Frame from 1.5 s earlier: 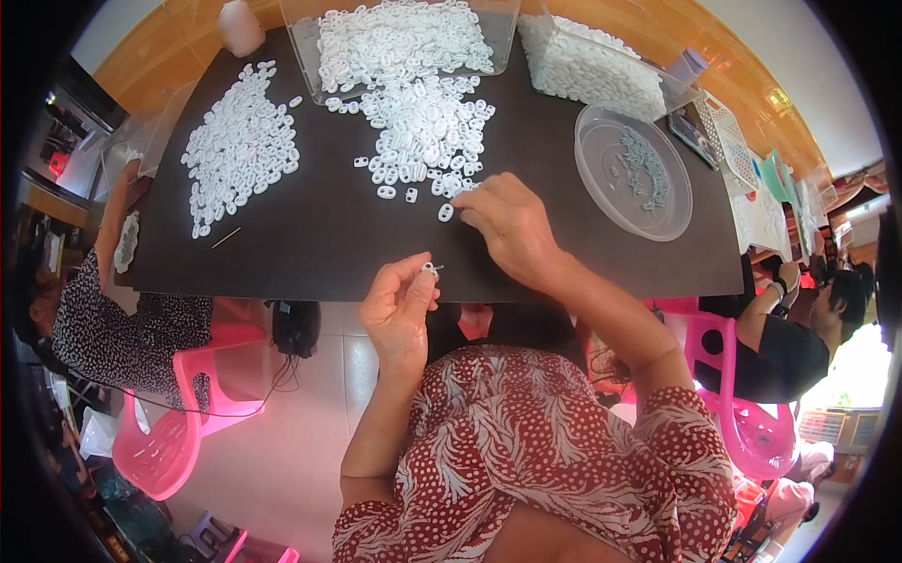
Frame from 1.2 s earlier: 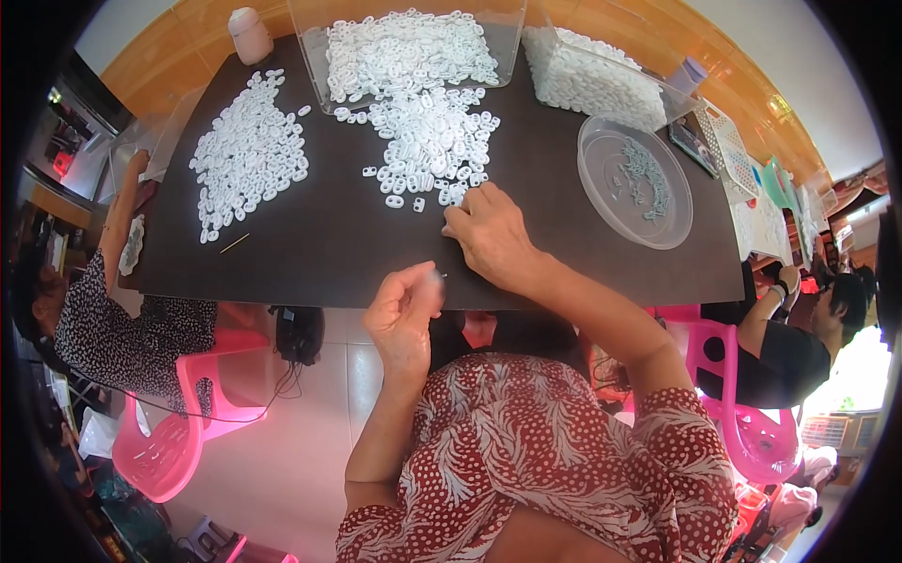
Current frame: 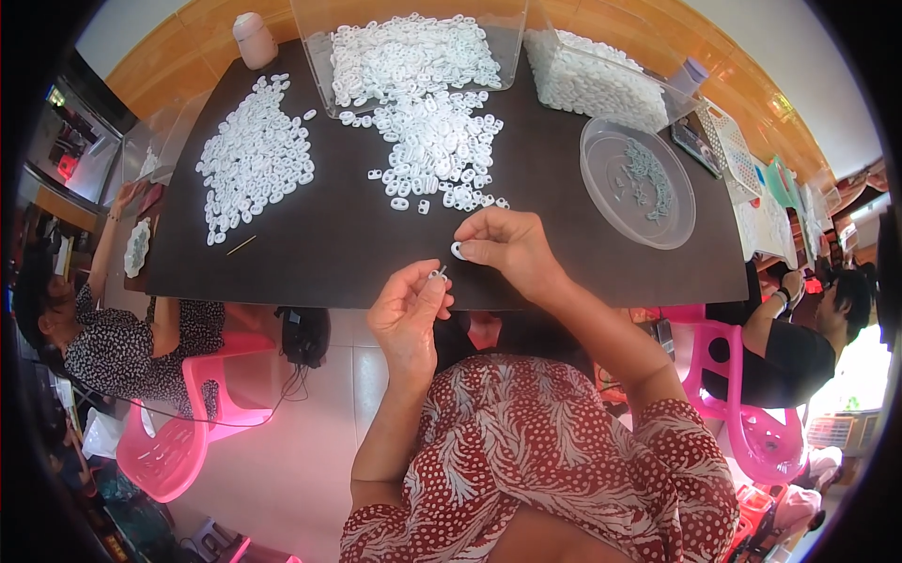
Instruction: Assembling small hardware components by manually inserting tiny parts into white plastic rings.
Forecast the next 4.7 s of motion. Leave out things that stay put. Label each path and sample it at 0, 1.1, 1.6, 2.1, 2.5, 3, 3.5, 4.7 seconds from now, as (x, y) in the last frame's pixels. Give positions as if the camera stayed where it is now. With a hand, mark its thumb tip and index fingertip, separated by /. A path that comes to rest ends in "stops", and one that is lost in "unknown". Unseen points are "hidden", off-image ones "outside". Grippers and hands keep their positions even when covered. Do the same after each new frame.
white plastic insert with spring: (437, 274) (446, 276) (452, 277) (454, 275) (456, 280) (454, 286) (454, 293) (462, 303)
white oval plastic ring: (458, 251) (457, 264) (458, 270) (456, 271) (455, 272) (455, 276) (454, 285) (463, 297)
left hand: (439, 278)/(434, 261) (453, 279)/(444, 264) (457, 278)/(447, 255) (453, 277)/(451, 258) (442, 277)/(442, 259) (443, 286)/(445, 264) (436, 295)/(440, 275) (451, 308)/(452, 288)
right hand: (463, 248)/(464, 243) (465, 261)/(460, 255) (468, 265)/(461, 261) (469, 270)/(464, 263) (463, 287)/(461, 263) (464, 290)/(463, 265) (459, 298)/(462, 271) (462, 308)/(470, 285)

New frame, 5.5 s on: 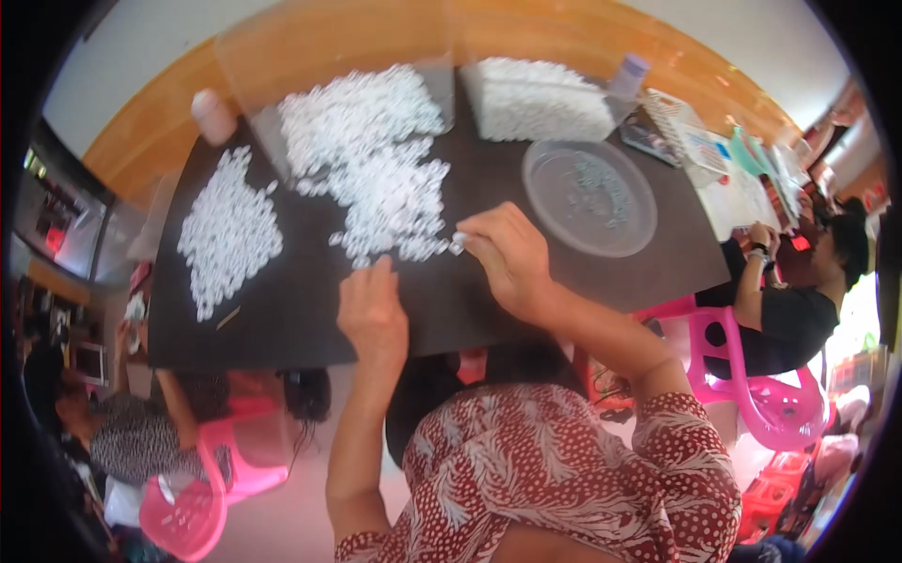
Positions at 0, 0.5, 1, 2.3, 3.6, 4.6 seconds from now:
white two-hole plastic insert: hidden hidden (404, 288) (438, 317) (426, 326) (412, 319)
tiny metal spring: hidden hidden hidden (448, 318) (434, 325) (423, 317)
left hand: (392, 278)/(389, 262) (383, 264)/(380, 266) (400, 291)/(398, 290) (434, 315)/(438, 311) (426, 323)/(430, 319) (410, 320)/(411, 312)
right hand: (471, 239)/(472, 230) (568, 47)/(568, 40) (580, 203)/(578, 202) (459, 316)/(456, 303) (439, 320)/(441, 314) (430, 251)/(422, 245)

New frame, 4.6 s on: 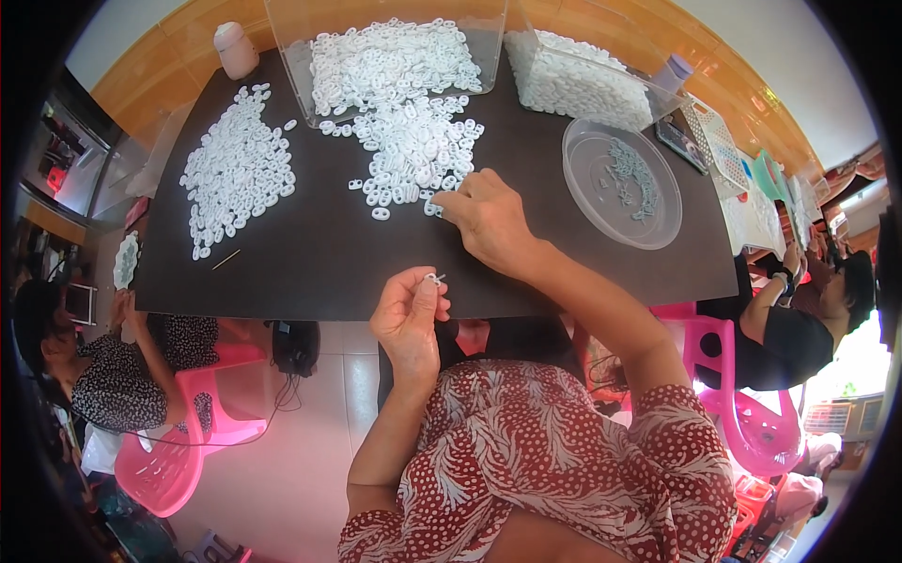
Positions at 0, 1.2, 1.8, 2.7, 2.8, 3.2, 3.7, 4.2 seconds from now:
white oval plastic ring: (433, 210) (427, 228) (446, 259) (437, 274) (437, 274) (435, 279) stops
right hand: (456, 210)/(448, 202) (430, 231)/(429, 224) (452, 252)/(443, 250) (449, 272)/(444, 265) (449, 273)/(444, 267) (452, 280)/(440, 269) (447, 296)/(439, 271) (444, 296)/(446, 275)

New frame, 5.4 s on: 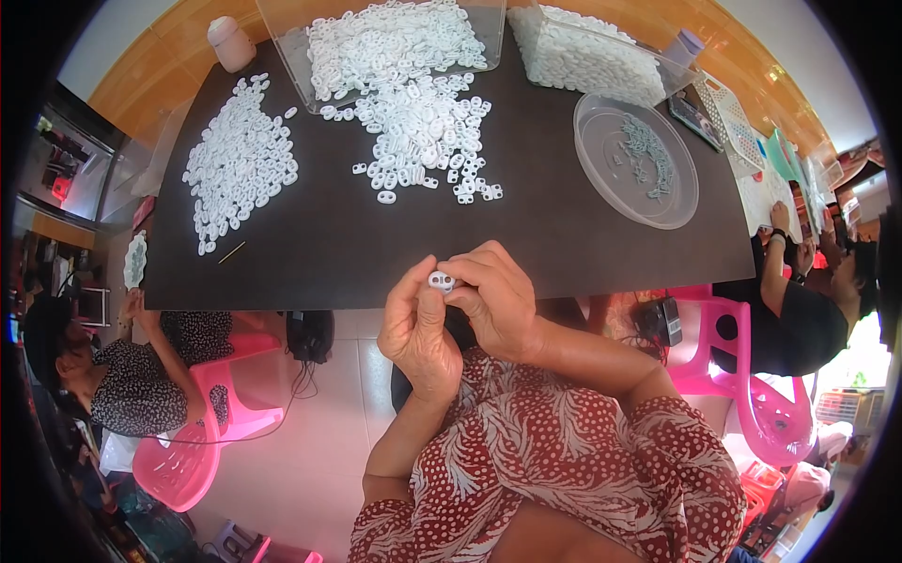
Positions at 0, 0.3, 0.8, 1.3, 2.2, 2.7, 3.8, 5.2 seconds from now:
white two-hole plastic insert: (443, 287) (447, 294) (447, 291) (457, 272) hidden hidden hidden hidden
white oval plastic ring: (441, 280) (447, 288) (447, 287) (458, 269) hidden hidden hidden hidden
white two-hole plastic insert: (465, 198) (465, 198) (465, 198) (465, 198) hidden hidden (456, 253) (447, 269)
left hand: (424, 290)/(428, 268) (435, 302)/(435, 278) (432, 300)/(434, 279) (443, 277)/(445, 250) (453, 218)/(455, 218) (454, 221)/(454, 214) (449, 252)/(453, 247) (449, 269)/(450, 262)
right hand: (444, 292)/(452, 267) (448, 297)/(455, 272) (445, 293)/(453, 275) (464, 273)/(467, 260) (617, 65)/(619, 59) (618, 165)/(621, 164) (549, 209)/(545, 197) (465, 271)/(464, 256)

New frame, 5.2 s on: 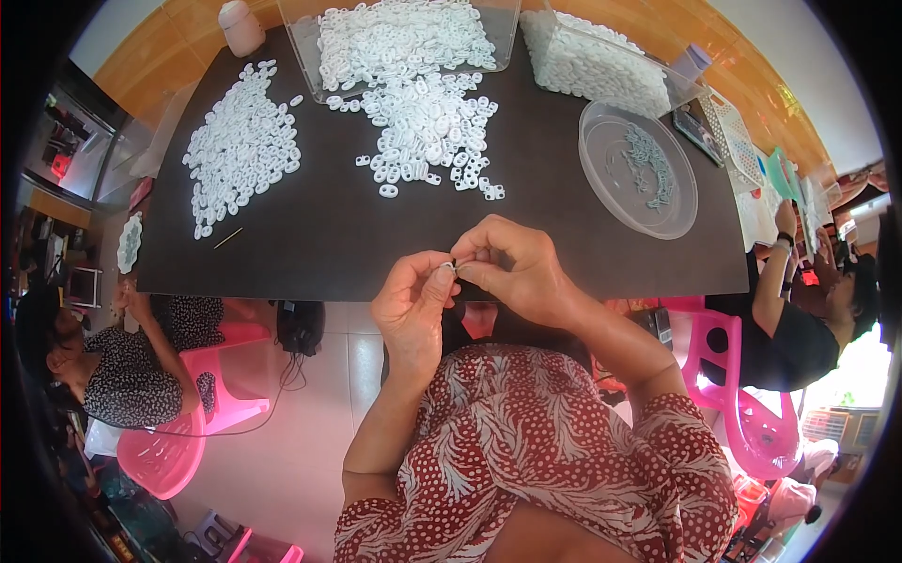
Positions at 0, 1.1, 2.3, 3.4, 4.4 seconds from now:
white two-hole plastic insert: (447, 266) (443, 272) (436, 268) stops
left hand: (448, 267)/(449, 260) (437, 276)/(440, 262) (435, 270)/(433, 258) (431, 270)/(432, 257) (426, 267)/(427, 255)
right hand: (463, 269)/(464, 254) (458, 274)/(457, 262) (455, 267)/(450, 253) (451, 271)/(449, 267) (448, 267)/(450, 264)

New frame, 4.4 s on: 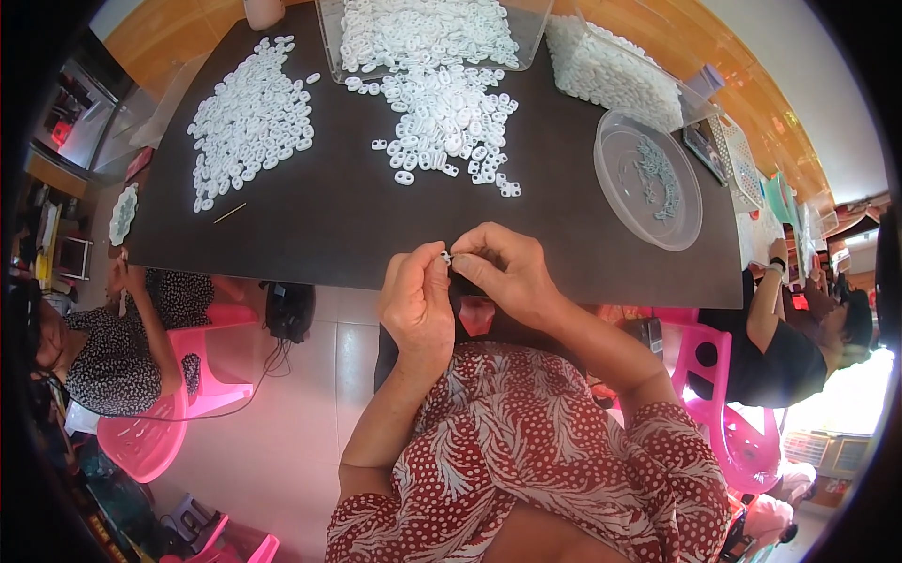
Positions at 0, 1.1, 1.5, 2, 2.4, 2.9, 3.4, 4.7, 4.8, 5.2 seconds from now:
white two-hole plastic insert: (445, 258) (406, 250) (408, 251) (444, 253) (453, 256) (451, 259) (452, 262) (461, 264) stops
tiny metal spring: (451, 259) (412, 244) (415, 245) (450, 248) (460, 251) (460, 256) hidden hidden hidden hidden
white oval plastic ring: (404, 177) (412, 203) (414, 213) (455, 242) (474, 245) (473, 249) (460, 255) stops
left hand: (439, 258)/(440, 245) (404, 253)/(402, 236) (403, 251)/(404, 239) (437, 253)/(442, 241) (447, 257)/(448, 243) (448, 262)/(445, 248) (449, 266)/(447, 252) (449, 259)/(450, 245) stops
right hand: (460, 259)/(462, 257) (419, 186)/(413, 180) (434, 218)/(428, 213) (458, 243)/(452, 235) (478, 241)/(466, 233) (478, 245)/(468, 236) (471, 253)/(467, 245) (467, 276)/(468, 245) stops

